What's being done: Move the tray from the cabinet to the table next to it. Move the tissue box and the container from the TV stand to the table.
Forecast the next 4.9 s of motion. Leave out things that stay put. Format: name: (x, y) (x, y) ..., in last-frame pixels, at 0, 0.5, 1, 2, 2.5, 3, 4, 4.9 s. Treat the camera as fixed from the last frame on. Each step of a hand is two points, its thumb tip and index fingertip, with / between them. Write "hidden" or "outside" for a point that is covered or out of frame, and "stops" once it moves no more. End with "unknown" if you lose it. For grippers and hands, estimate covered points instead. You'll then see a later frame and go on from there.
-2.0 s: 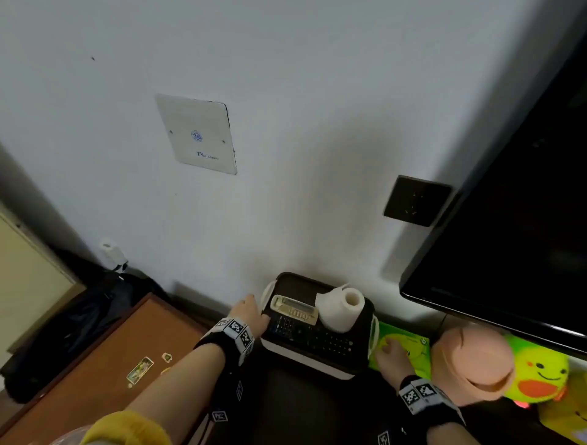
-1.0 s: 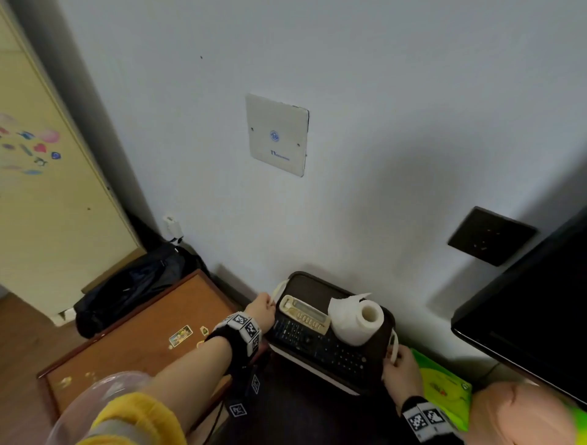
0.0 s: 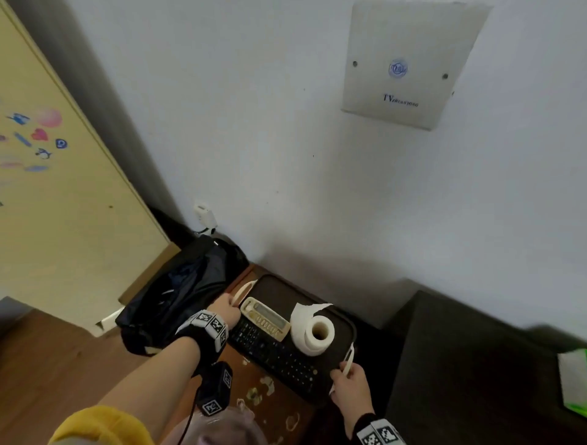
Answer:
green tissue pack: (575, 381) (575, 381) (575, 381) (575, 381) outside outside (418, 405) (129, 415)
peach round lidded container: outside outside outside outside outside outside (551, 425) (181, 372)
left hand: (232, 310)/(233, 305) (243, 317)/(246, 314) (243, 309)/(237, 294) outside outside outside outside/(411, 381) outside/(97, 394)
right hand: (327, 370)/(333, 365) (321, 376)/(330, 375) (356, 367)/(371, 351) outside outside outside outside (150, 409)/(182, 329)

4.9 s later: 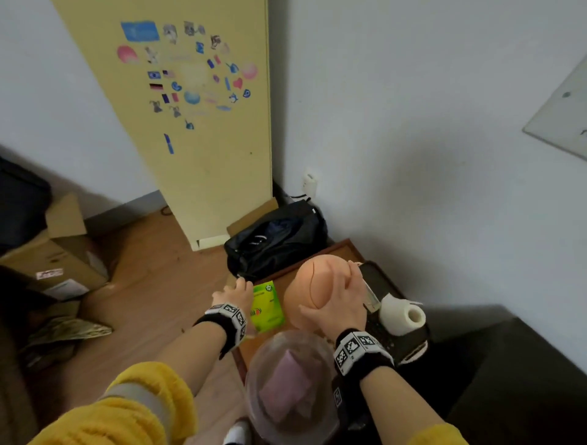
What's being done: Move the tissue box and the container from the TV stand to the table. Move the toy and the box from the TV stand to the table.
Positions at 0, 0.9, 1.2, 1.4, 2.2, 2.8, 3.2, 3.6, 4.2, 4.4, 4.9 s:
peach round lidded container: (316, 292) (291, 292) (299, 296) stops
left hand: (259, 332)/(247, 284) (245, 316)/(245, 281) (255, 312)/(266, 283) (290, 296)/(307, 265) outside outside outside outside outside outside outside
right hand: (303, 305)/(334, 262) (280, 312)/(292, 273) (311, 312)/(319, 285) (359, 310)/(359, 291) outside outside outside outside outside outside outside

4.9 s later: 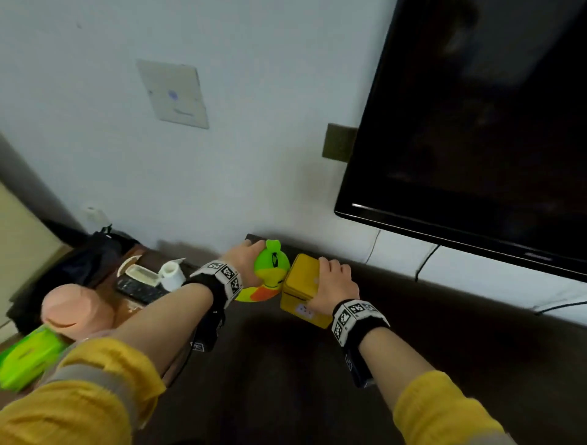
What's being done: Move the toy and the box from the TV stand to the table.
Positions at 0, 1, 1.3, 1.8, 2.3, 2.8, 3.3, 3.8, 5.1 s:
green avocado plush toy: (264, 273) (65, 290) (93, 292) (102, 284) (96, 276) (98, 275) (83, 264) (76, 260) (42, 241)
yellow tin box: (308, 290) (141, 317) (140, 310) (142, 314) (135, 314) (133, 320) (96, 306) (96, 309) (92, 246)
left hand: (264, 282)/(268, 244) (61, 294)/(56, 270) (85, 296)/(88, 277) (96, 289)/(100, 267) (78, 285)/(84, 264) (77, 285)/(85, 263) (66, 274)/(67, 255) (58, 272)/(58, 253) (35, 252)/(18, 240)
right hand: (304, 306)/(322, 260) (119, 324)/(158, 284) (112, 319)/(157, 286) (117, 322)/(159, 293) (113, 329)/(148, 294) (110, 335)/(146, 300) (83, 322)/(121, 288) (83, 327)/(117, 290) (104, 251)/(80, 228)

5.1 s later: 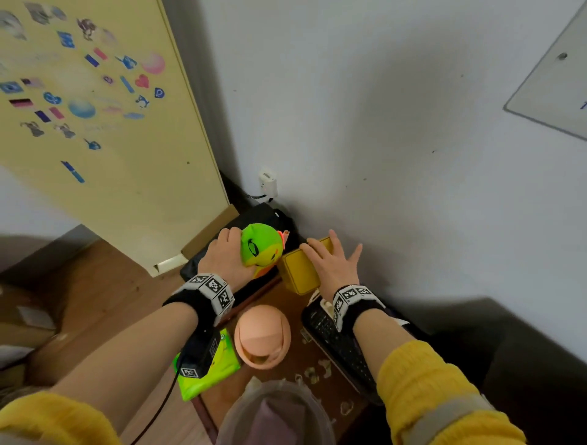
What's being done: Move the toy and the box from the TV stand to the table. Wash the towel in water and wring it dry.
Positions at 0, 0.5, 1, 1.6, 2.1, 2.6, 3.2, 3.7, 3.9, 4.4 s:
green avocado plush toy: (260, 247) (264, 269) (273, 283) (286, 297) (276, 299) stops
pink and grey towel: (274, 424) (274, 424) (274, 424) (274, 424) (274, 424) (274, 424) (271, 432) outside (279, 436) (271, 431)
left hand: (256, 267)/(239, 241) (256, 280)/(255, 254) (259, 279)/(274, 262) (268, 299)/(294, 271) (246, 356)/(262, 322) outside/(218, 417) (228, 444)/(240, 423) (255, 432)/(258, 420) (265, 442)/(264, 424) (252, 438)/(253, 409)
right hand: (321, 282)/(302, 241) (315, 273)/(307, 242) (316, 287)/(305, 253) (330, 296)/(322, 262) (293, 399)/(286, 359) outside outside/(266, 428) outside outside outside/(267, 427)

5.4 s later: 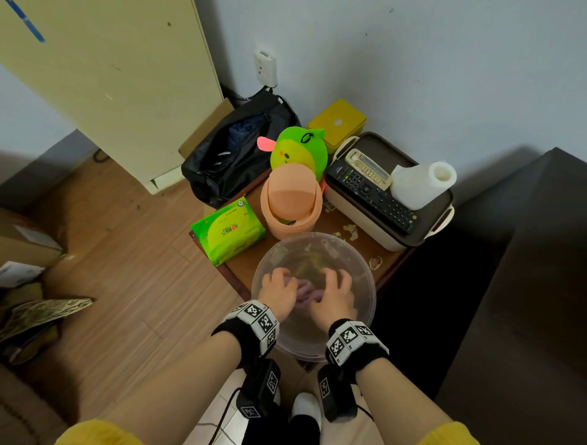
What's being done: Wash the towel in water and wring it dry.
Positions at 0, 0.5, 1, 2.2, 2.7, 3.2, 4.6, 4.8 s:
pink and grey towel: (305, 293) (302, 297) (311, 283) (306, 290) (312, 303) (317, 296) (313, 304) (322, 296)
left hand: (292, 278)/(288, 271) (280, 273)/(285, 277) (300, 271)/(301, 277) (293, 292)/(293, 285) (294, 292)/(290, 283) (330, 326)/(326, 286) (286, 318)/(283, 252) (330, 336)/(317, 262)
right hand: (312, 298)/(321, 273) (311, 295)/(315, 302) (309, 272)/(309, 273) (315, 299)/(317, 298) (329, 303)/(330, 319) (320, 278)/(323, 299) (329, 278)/(333, 304) (329, 274)/(330, 300)

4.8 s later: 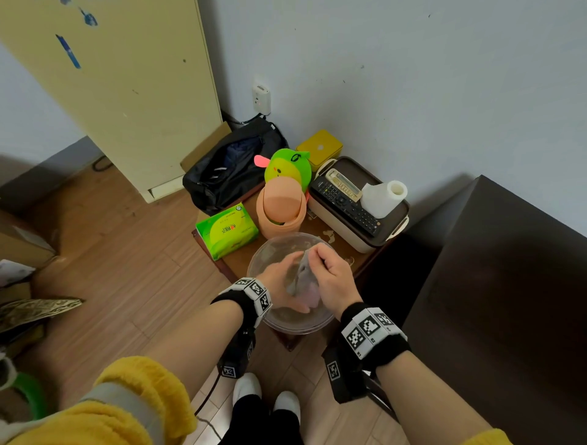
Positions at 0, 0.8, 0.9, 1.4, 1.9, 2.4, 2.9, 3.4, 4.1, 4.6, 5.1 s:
pink and grey towel: (305, 278) (300, 268) (296, 269) (306, 266) (300, 270) (298, 275) (305, 278) hidden hidden hidden hidden
left hand: (310, 308)/(301, 253) (287, 278)/(282, 265) (292, 277)/(291, 266) (308, 277)/(304, 260) (306, 301)/(309, 257) (288, 281)/(289, 271) (292, 281)/(307, 269) (294, 278)/(298, 275) (293, 280)/(291, 280) (293, 278)/(293, 276) (293, 291)/(287, 290)
right hand: (310, 252)/(310, 270) (329, 281)/(330, 272) (316, 292)/(323, 265) (308, 285)/(307, 265) (308, 283)/(295, 255) (294, 293)/(302, 249) (285, 292)/(287, 277) (286, 288)/(290, 283) (295, 286)/(299, 286) (298, 280)/(302, 282) (299, 292)/(303, 293)

